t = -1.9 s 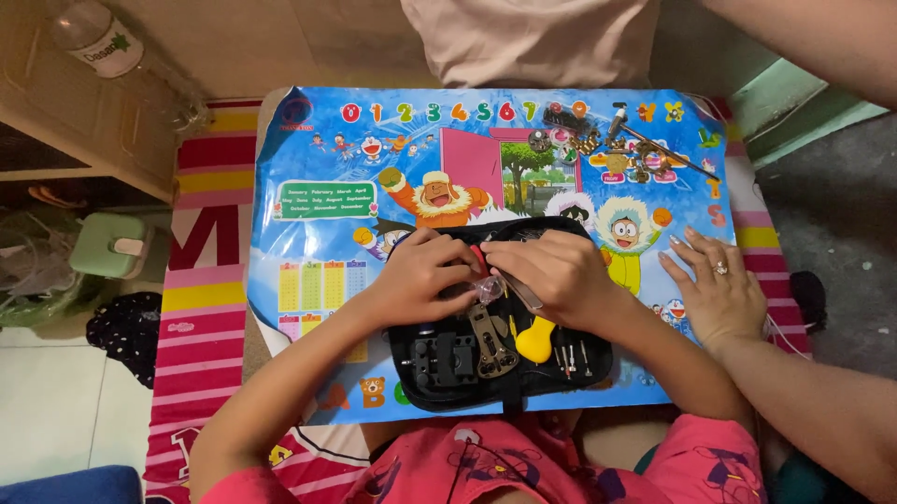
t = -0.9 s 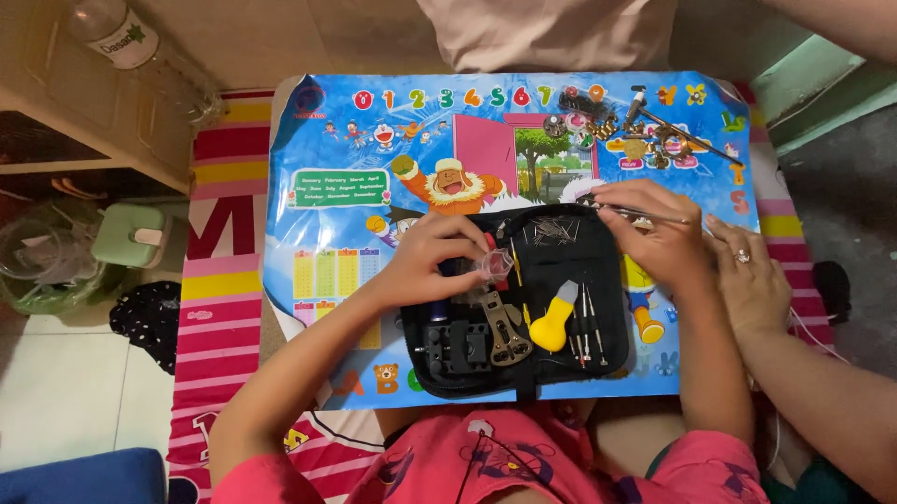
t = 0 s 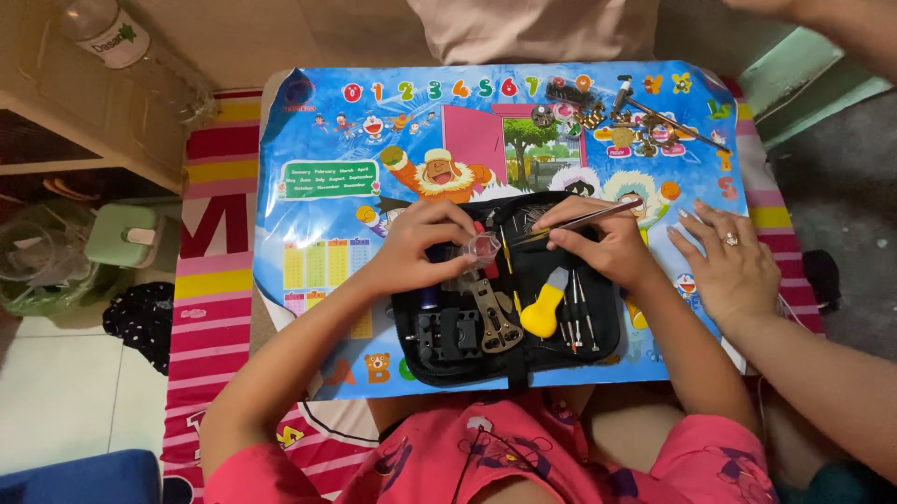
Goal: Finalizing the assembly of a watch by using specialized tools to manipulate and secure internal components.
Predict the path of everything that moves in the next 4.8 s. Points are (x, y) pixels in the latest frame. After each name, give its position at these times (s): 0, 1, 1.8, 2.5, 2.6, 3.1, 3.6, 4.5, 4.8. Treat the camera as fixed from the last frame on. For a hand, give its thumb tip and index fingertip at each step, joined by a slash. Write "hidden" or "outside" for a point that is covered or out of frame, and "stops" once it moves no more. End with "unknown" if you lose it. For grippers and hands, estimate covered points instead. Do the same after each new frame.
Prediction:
metal tweezers: (577, 221) (573, 226) (570, 219) (556, 234) (560, 227) (556, 228) (559, 232) (571, 222) (641, 204)
right hand: (551, 230)/(542, 226) (542, 230)/(532, 225) (538, 228)/(536, 226) (534, 225)/(531, 224) (536, 221)/(534, 221) (534, 217)/(537, 219) (535, 221)/(539, 220) (541, 219)/(539, 218) (598, 188)/(593, 190)

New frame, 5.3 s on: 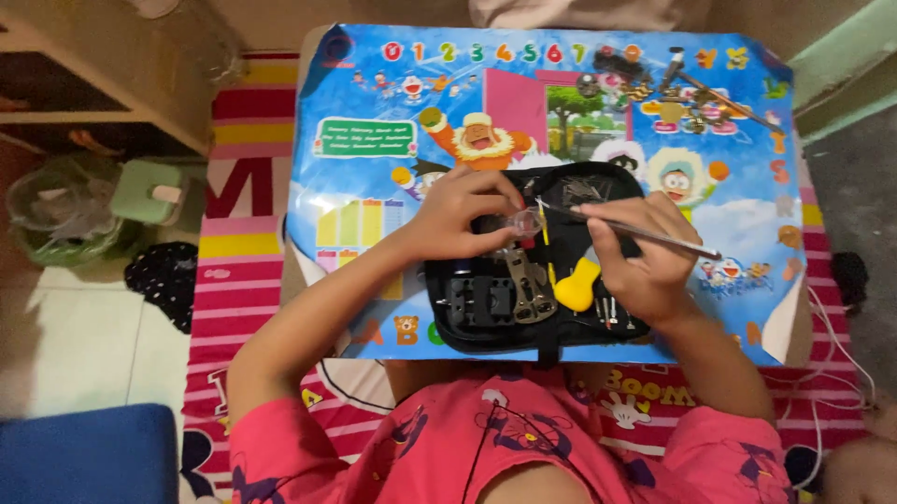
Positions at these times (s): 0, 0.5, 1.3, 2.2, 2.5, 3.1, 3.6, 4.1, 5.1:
metal tweezers: (638, 232) (609, 237) (589, 250) (599, 243) (605, 247) (634, 202) (624, 190) (619, 185) (627, 179)
right hand: (591, 210)/(582, 212) (569, 224)/(563, 229) (552, 239)/(546, 234) (557, 235)/(554, 231) (567, 233)/(563, 226) (612, 187)/(613, 187) (601, 192)/(598, 185) (596, 189)/(592, 184) (598, 182)/(600, 191)

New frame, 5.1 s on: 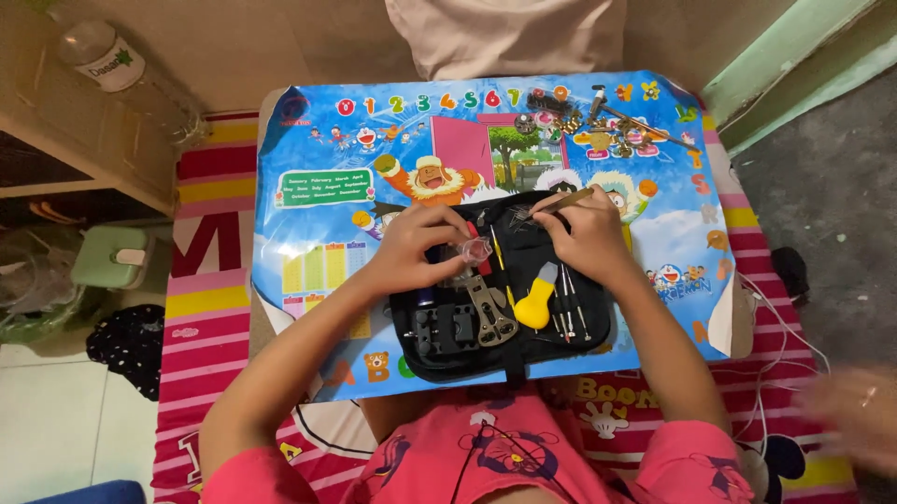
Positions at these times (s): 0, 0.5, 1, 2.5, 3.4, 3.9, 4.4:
metal tweezers: (559, 204) (578, 196) (589, 196) (564, 207) (568, 213) (581, 207) (568, 203)
right hand: (535, 209)/(538, 217) (544, 205)/(544, 207) (554, 199)/(550, 205) (537, 213)/(534, 211) (540, 220)/(533, 225) (541, 216)/(537, 217) (542, 210)/(544, 212)

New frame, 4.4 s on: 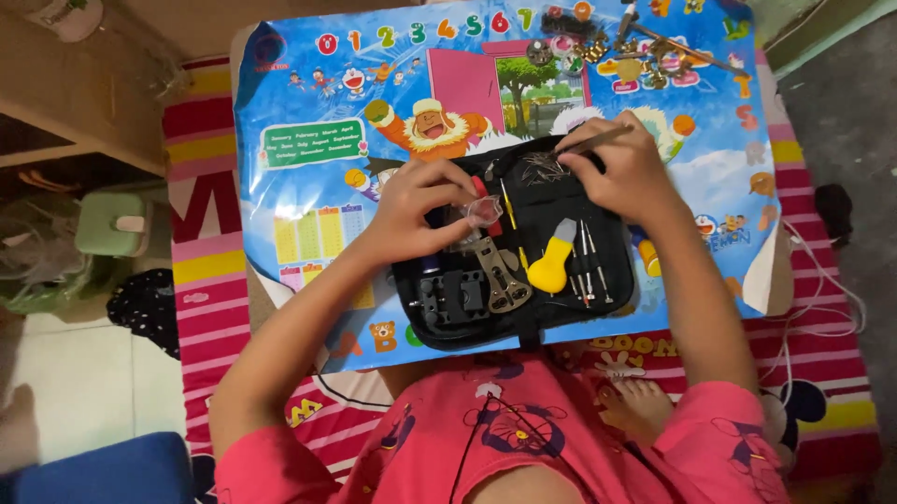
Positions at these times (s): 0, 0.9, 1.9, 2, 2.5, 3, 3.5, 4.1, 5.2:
metal tweezers: (591, 143) (619, 142) (604, 150) (601, 149) (612, 127) (605, 127) (568, 161) (632, 133) (581, 166)
small clear plastic container: (482, 211) (482, 216) (487, 213) (488, 215) (488, 216) (484, 215) (484, 216) (488, 208) (499, 223)
right hand: (560, 153)/(562, 155) (582, 148)/(570, 156) (569, 156)/(572, 154) (567, 155)/(570, 154) (574, 144)/(572, 146) (575, 137)/(565, 145) (536, 176)/(528, 178) (590, 147)/(584, 146) (544, 172)/(543, 170)

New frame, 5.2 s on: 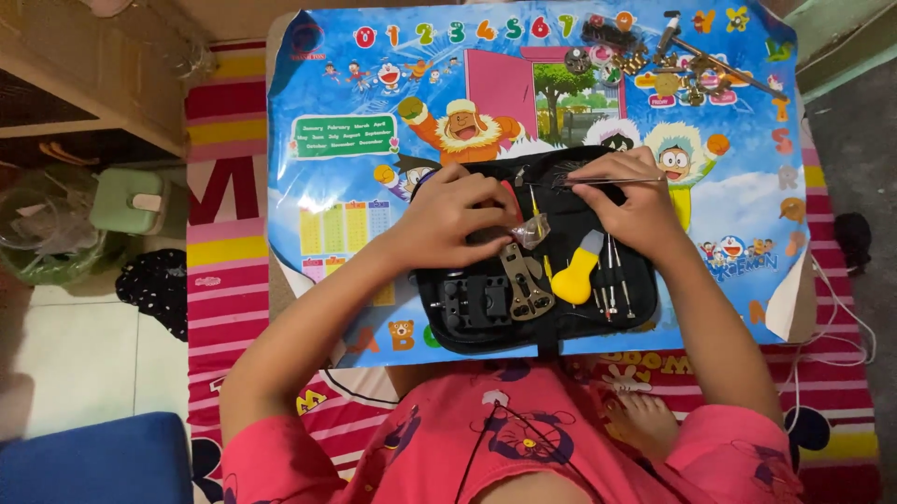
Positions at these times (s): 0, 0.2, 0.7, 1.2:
metal tweezers: (614, 181) (618, 183) (619, 174) (630, 192)
small clear plastic container: (530, 232) (531, 232) (525, 220) (516, 218)
left hand: (517, 235)/(512, 227) (515, 233)/(511, 226) (510, 224)/(507, 221) (504, 217)/(497, 216)
right hand: (575, 184)/(574, 181) (576, 183)/(573, 182) (582, 175)/(571, 170) (601, 194)/(582, 189)

